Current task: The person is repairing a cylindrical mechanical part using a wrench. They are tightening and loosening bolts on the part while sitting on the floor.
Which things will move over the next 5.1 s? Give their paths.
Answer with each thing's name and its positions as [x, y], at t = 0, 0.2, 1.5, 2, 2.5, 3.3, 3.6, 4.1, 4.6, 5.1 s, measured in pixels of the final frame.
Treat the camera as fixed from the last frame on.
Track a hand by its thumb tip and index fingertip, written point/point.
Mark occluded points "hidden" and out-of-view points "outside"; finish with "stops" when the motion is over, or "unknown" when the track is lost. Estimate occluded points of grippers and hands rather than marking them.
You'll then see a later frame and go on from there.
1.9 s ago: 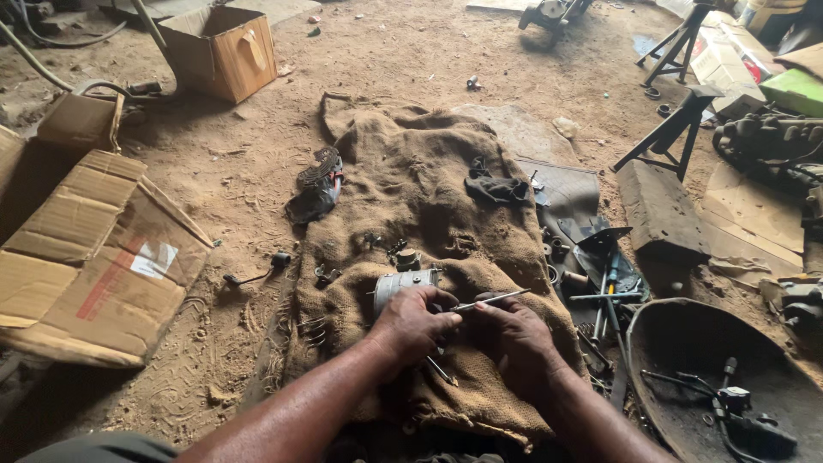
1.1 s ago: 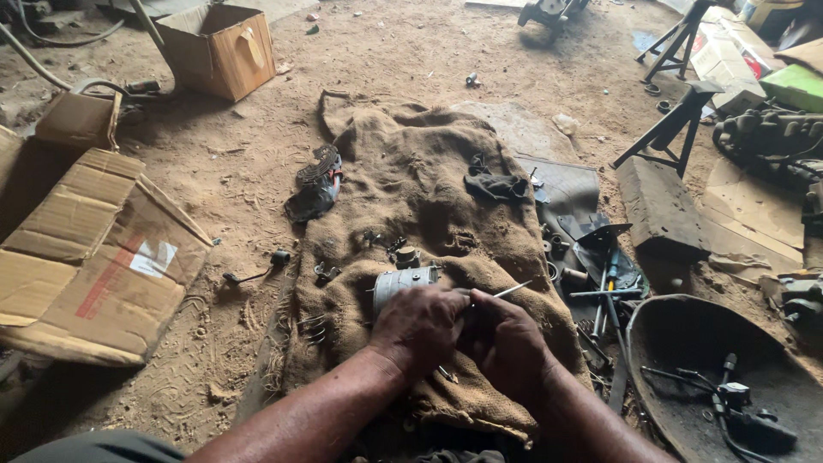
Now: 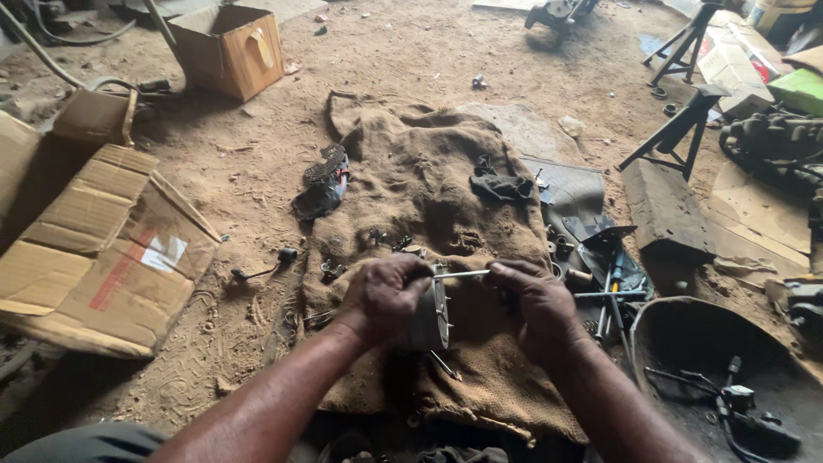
grey cylindrical metal housing: [422, 313] [422, 313] [422, 313] [422, 313] [422, 313] [411, 300] stops
long thin steel bolt: [459, 274] [429, 297] [365, 348] [370, 345] [375, 342] hidden hidden hidden hidden hidden
left hand: [424, 275]/[431, 275] [404, 301]/[417, 300] [344, 353]/[361, 338] [359, 353]/[362, 342] [365, 345]/[367, 328] [381, 339]/[374, 340] [405, 317]/[383, 329] [406, 312]/[372, 337] [410, 311]/[375, 336] [399, 299]/[372, 322]
right hand: [497, 266]/[487, 263] [457, 291]/[453, 288] [461, 307]/[460, 309] [463, 318]/[463, 318] [446, 360]/[450, 337] [434, 355]/[441, 334] [435, 349]/[442, 339] [454, 327]/[453, 322] [444, 327]/[446, 324] [440, 325]/[445, 316]

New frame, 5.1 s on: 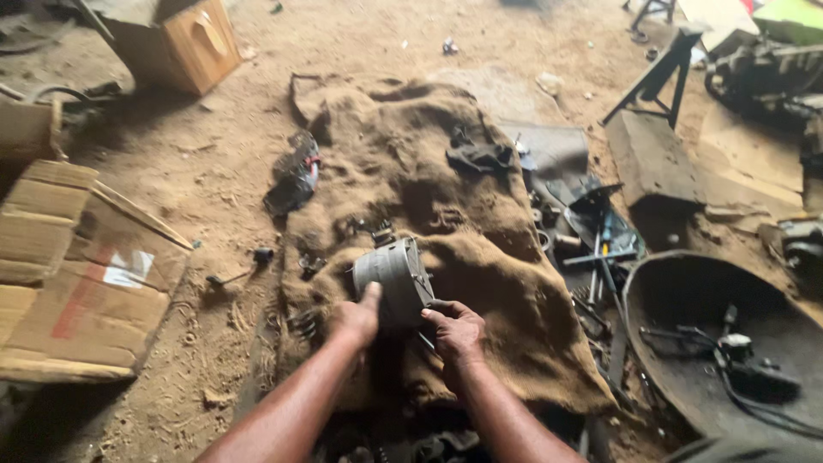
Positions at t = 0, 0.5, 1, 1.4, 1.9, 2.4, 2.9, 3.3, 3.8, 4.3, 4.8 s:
grey cylindrical metal housing: [392, 283] [379, 257] [366, 256] [371, 261] [369, 261] [362, 256] stops
small metal nut: hidden hidden hidden [416, 317] [412, 288] hidden hidden hidden hidden hidden hidden
left hand: [379, 284]/[354, 310] [381, 256]/[337, 282] [356, 242]/[323, 278] [364, 247]/[330, 279] [370, 250]/[333, 285] [371, 248]/[333, 286] [370, 250]/[335, 287] [369, 251]/[336, 291] [369, 253]/[339, 294] [369, 254]/[340, 295] [373, 253]/[335, 289]
right hand: [422, 308]/[426, 298] [387, 297]/[388, 273] [459, 333]/[455, 313] [429, 311]/[422, 302] [425, 288]/[412, 281] [379, 272]/[381, 266] [381, 268]/[380, 261] [375, 269]/[381, 265] [372, 257]/[387, 271] [368, 276]/[387, 280] [371, 303]/[378, 283]

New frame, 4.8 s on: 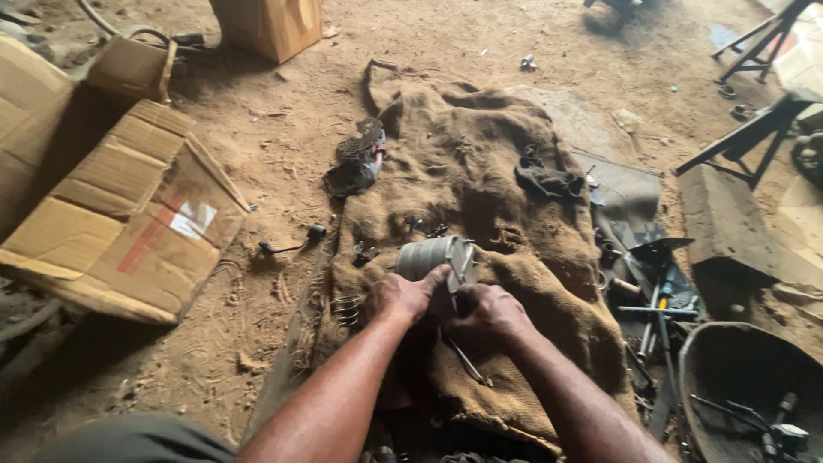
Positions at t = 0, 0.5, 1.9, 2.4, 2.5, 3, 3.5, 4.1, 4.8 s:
long thin steel bolt: [465, 360] [465, 360] [465, 360] [465, 360] [465, 360] [465, 360] [465, 360] [454, 354] [488, 327]
left hand: [447, 270]/[396, 295] [447, 269]/[398, 298] [440, 277]/[392, 304] [440, 275]/[396, 306] [442, 274]/[392, 299] [443, 276]/[389, 293] [442, 275]/[392, 295] [436, 269]/[379, 280] [402, 271]/[378, 273]
right hand: [442, 321]/[448, 301] [447, 332]/[450, 302] [457, 309]/[454, 308] [444, 314]/[454, 303] [447, 319]/[454, 301] [450, 307]/[454, 301] [453, 325]/[457, 304] [467, 382]/[477, 375] [481, 345]/[482, 335]

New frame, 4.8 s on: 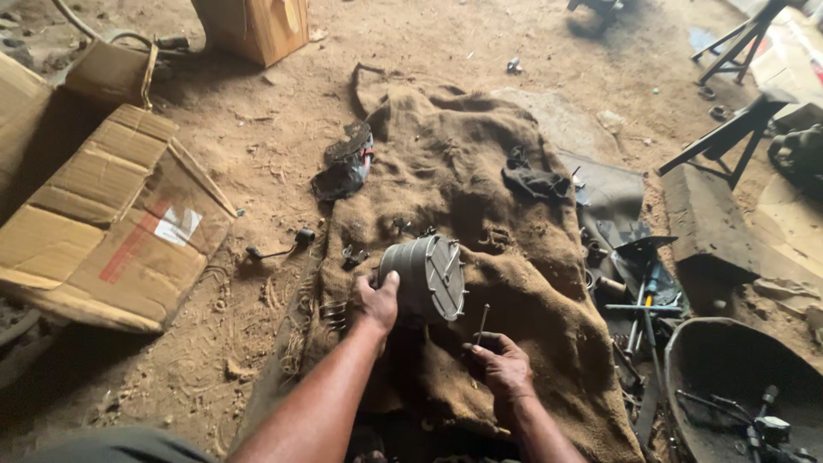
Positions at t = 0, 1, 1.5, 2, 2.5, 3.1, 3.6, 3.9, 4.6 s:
grey cylindrical metal housing: [422, 279] [421, 269] [386, 271] stops
long thin steel bolt: [482, 327] [511, 296] [494, 310] [481, 302] [480, 304] [483, 293] [483, 290] [491, 287] [495, 291]
left hand: [396, 272]/[372, 275] [463, 263]/[463, 284] [481, 267]/[490, 275] [457, 258]/[459, 263] [462, 262]/[472, 271] [464, 265]/[469, 266] [460, 261]/[459, 266] [465, 262]/[472, 265] [474, 268]/[481, 266]
right hand: [476, 345]/[477, 335] [514, 312]/[499, 303] [498, 329]/[485, 326] [507, 323]/[487, 334] [496, 322]/[492, 332] [508, 304]/[505, 318] [507, 304]/[504, 316] [518, 300]/[510, 320] [526, 298]/[518, 311]

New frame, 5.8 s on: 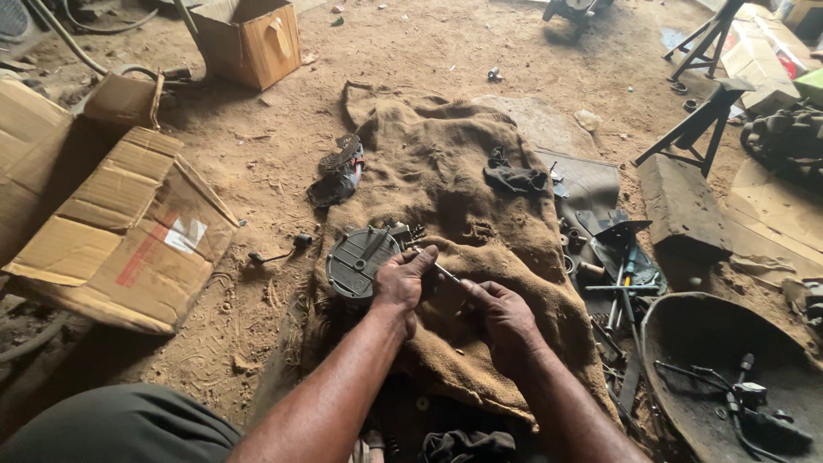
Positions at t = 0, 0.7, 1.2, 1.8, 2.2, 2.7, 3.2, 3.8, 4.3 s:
long thin steel bolt: [445, 271] [442, 269] [443, 274] [449, 285] [440, 283] [457, 294] [457, 292] [460, 295] [423, 304]
left hand: [430, 246]/[424, 253] [426, 251]/[429, 253] [427, 252]/[428, 257] [444, 268]/[441, 274] [433, 261]/[432, 270] [443, 296]/[444, 303] [449, 302]/[462, 293] [462, 296]/[465, 306] [417, 284]/[418, 289]
right hand: [468, 281]/[467, 294] [467, 281]/[465, 295] [466, 289]/[468, 290] [459, 292]/[457, 291] [458, 292]/[459, 296] [471, 282]/[469, 286] [474, 276]/[463, 278] [467, 278]/[459, 286] [487, 280]/[479, 285]

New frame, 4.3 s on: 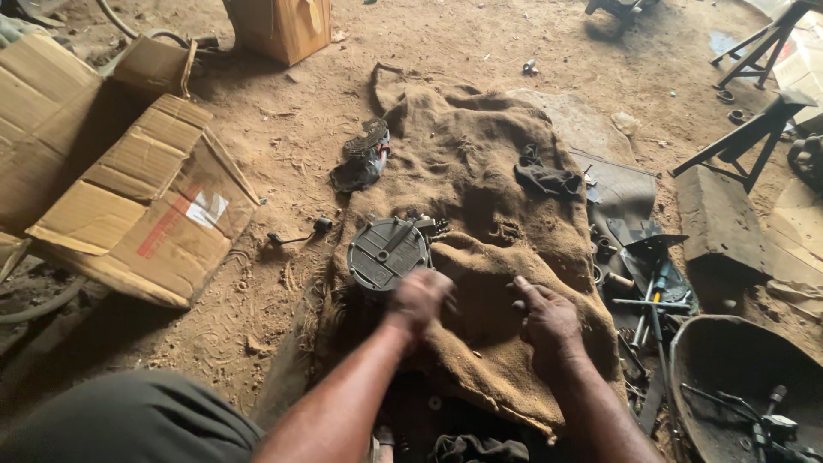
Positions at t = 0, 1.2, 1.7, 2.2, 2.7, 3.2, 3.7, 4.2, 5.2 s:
grey cylindrical metal housing: [388, 257] [441, 259] [456, 260] [466, 264] [507, 289] [502, 284] [502, 284] [502, 285] [493, 285]
long thin steel bolt: [449, 301] hidden [464, 239] [412, 257] [450, 308] [472, 320] [465, 317] [466, 320] hidden
left hand: [444, 280]/[444, 285] [446, 248]/[444, 253] [447, 259]/[448, 266] [399, 246]/[406, 249] [432, 304]/[435, 306] [452, 316]/[455, 320] [446, 313]/[448, 319] [446, 316]/[450, 320] [480, 326]/[470, 322]
right hand: [520, 283]/[511, 288] [493, 255]/[488, 260] [470, 264]/[485, 272] [496, 261]/[503, 262] [566, 279]/[564, 295] [558, 276]/[557, 289] [558, 277]/[557, 289] [560, 276]/[558, 289] [547, 277]/[546, 284]

